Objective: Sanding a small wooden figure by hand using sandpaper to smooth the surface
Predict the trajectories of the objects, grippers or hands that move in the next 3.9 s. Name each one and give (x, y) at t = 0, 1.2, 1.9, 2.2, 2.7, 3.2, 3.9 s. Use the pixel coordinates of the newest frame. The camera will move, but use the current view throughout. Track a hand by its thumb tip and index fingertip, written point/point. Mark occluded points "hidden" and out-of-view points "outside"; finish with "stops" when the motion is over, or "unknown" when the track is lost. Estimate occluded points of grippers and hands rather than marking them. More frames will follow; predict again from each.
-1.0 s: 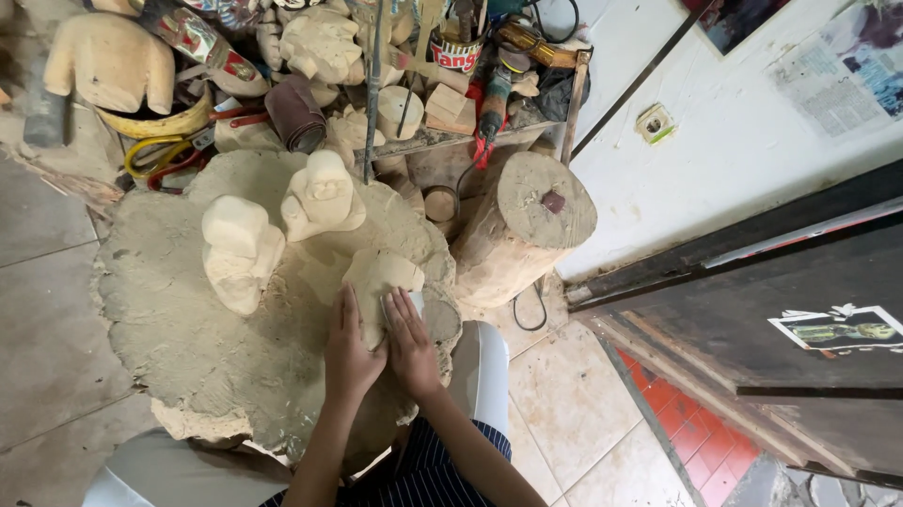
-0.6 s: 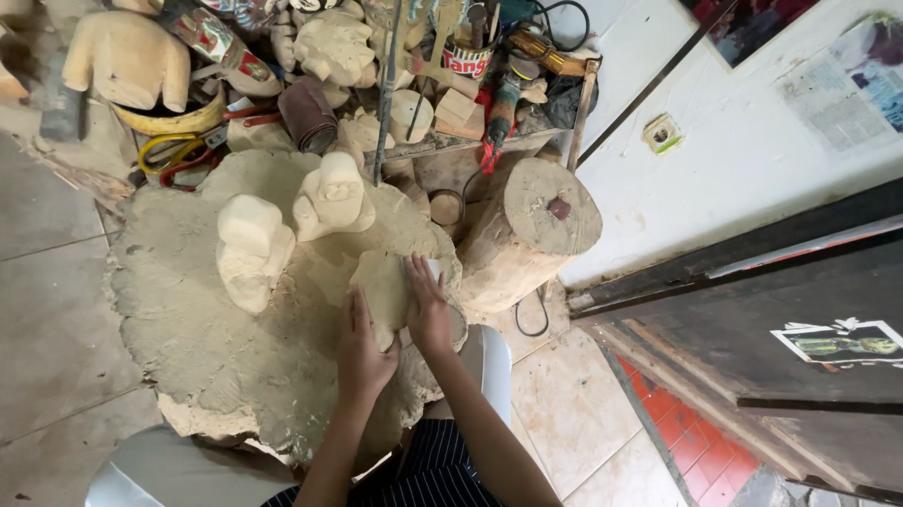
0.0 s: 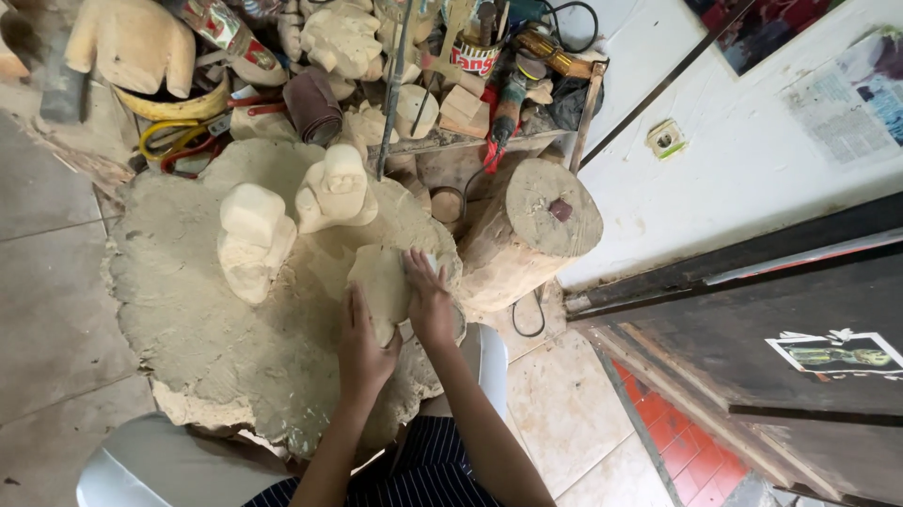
small white piece of sandpaper: (423, 265) (417, 277) (415, 276) (422, 268) (406, 294) (409, 251) (409, 262)
right hand: (415, 282)/(407, 253) (414, 294)/(405, 275) (417, 292)/(403, 273) (412, 279)/(400, 263) (414, 310)/(397, 288) (409, 260)/(397, 241) (411, 275)/(396, 253)

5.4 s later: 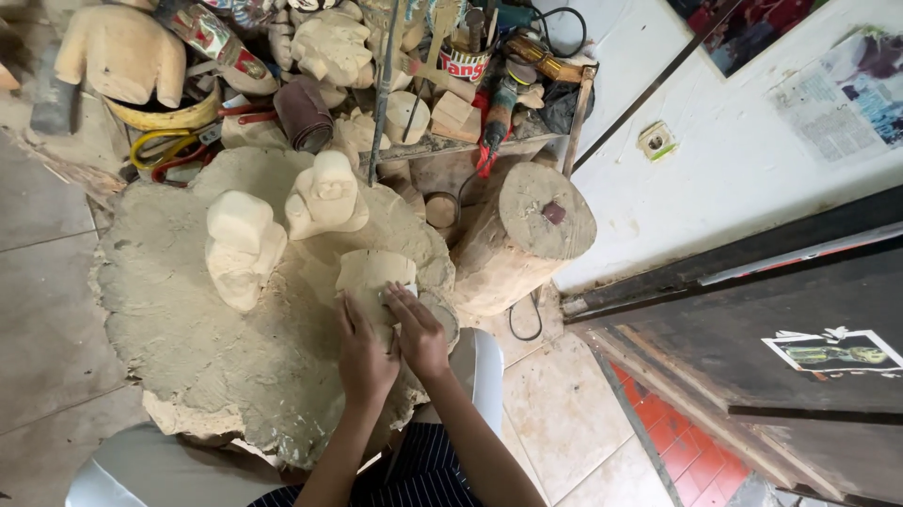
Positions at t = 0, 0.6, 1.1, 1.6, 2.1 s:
small pale wooden figure block: (374, 290) (373, 287) (374, 285) (374, 276) (370, 271)
small white piece of sandpaper: (401, 293) (401, 273) (403, 266) (407, 247) (398, 248)
right hand: (404, 306)/(382, 290) (398, 286)/(384, 269) (402, 280)/(388, 259) (393, 262)/(388, 239) (386, 258)/(387, 239)

